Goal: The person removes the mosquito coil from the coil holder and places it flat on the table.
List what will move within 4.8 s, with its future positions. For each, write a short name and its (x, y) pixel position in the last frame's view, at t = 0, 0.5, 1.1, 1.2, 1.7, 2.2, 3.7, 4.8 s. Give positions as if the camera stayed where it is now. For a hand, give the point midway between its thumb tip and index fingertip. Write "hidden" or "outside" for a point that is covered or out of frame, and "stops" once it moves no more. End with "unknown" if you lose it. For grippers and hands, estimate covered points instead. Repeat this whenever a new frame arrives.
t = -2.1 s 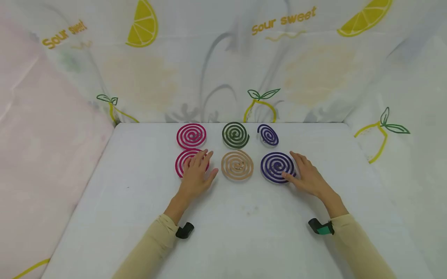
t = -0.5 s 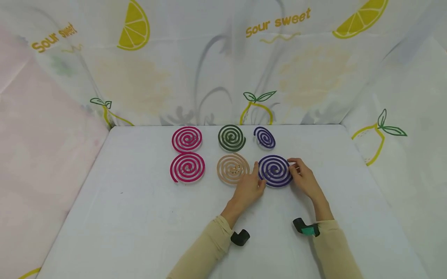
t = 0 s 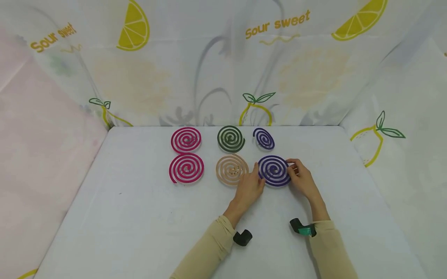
purple mosquito coil: (275, 170) (274, 168) (274, 167) (274, 167) (274, 170) (275, 180) (276, 193) (276, 196)
left hand: (256, 171) (256, 169) (256, 168) (256, 168) (256, 169) (255, 178) (258, 190) (259, 193)
right hand: (285, 165) (284, 163) (284, 162) (284, 162) (285, 164) (284, 173) (286, 186) (285, 188)

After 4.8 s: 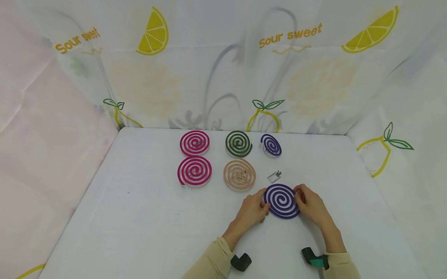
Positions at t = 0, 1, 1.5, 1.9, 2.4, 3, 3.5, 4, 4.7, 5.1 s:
left hand: (266, 197) (265, 197) (266, 192) (260, 185) (237, 171) (221, 165) (220, 166) (222, 168) stops
right hand: (292, 194) (292, 191) (288, 189) (283, 185) (274, 181) (255, 171) stops

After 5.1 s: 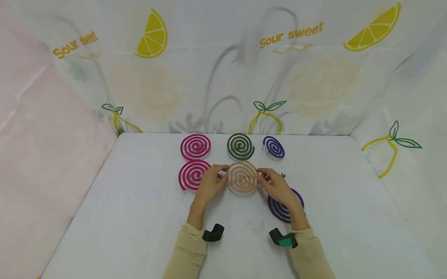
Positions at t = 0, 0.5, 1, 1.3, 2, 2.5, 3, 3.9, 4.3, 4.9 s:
beige mosquito coil: (242, 177) (243, 177) (244, 178) (244, 181) (245, 191) (246, 195) (249, 202) stops
left hand: (225, 172) (225, 172) (224, 171) (224, 173) (229, 181) (231, 185) (233, 191) stops
right hand: (255, 175) (256, 174) (256, 175) (256, 177) (256, 185) (257, 187) stops

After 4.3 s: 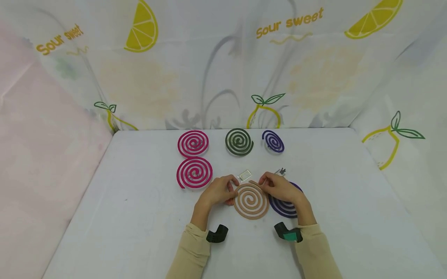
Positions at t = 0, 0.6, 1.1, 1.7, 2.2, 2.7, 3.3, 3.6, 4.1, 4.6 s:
left hand: (234, 191) (234, 191) (234, 187) (223, 173) (195, 164) (171, 163) (171, 167) stops
right hand: (258, 186) (259, 185) (258, 183) (248, 175) (228, 172) (212, 173) (207, 171) stops

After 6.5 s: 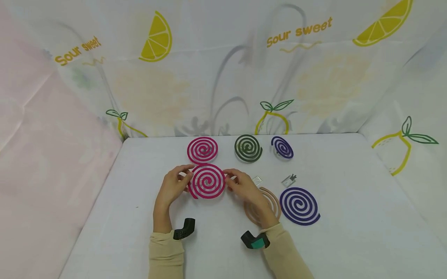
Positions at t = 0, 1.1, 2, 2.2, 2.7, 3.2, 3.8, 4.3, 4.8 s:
pink mosquito coil: (207, 181) (214, 188) (219, 197) (220, 199) (222, 203) (224, 205) stops
left hand: (189, 172) (198, 179) (203, 188) (204, 190) (206, 193) (209, 196) stops
right hand: (220, 176) (225, 178) (227, 185) (226, 185) (228, 188) (229, 189) stops

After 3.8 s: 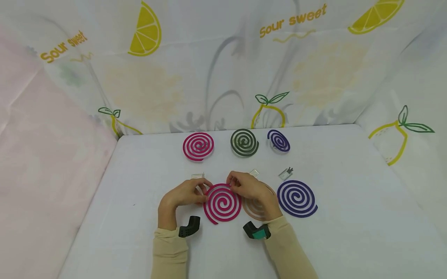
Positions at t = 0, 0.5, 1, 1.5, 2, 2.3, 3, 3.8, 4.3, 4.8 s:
left hand: (207, 194) (206, 196) (204, 195) (195, 178) (180, 157) (175, 149) (178, 145) stops
right hand: (226, 187) (226, 187) (226, 187) (222, 180) (218, 160) (213, 151) (208, 145) stops

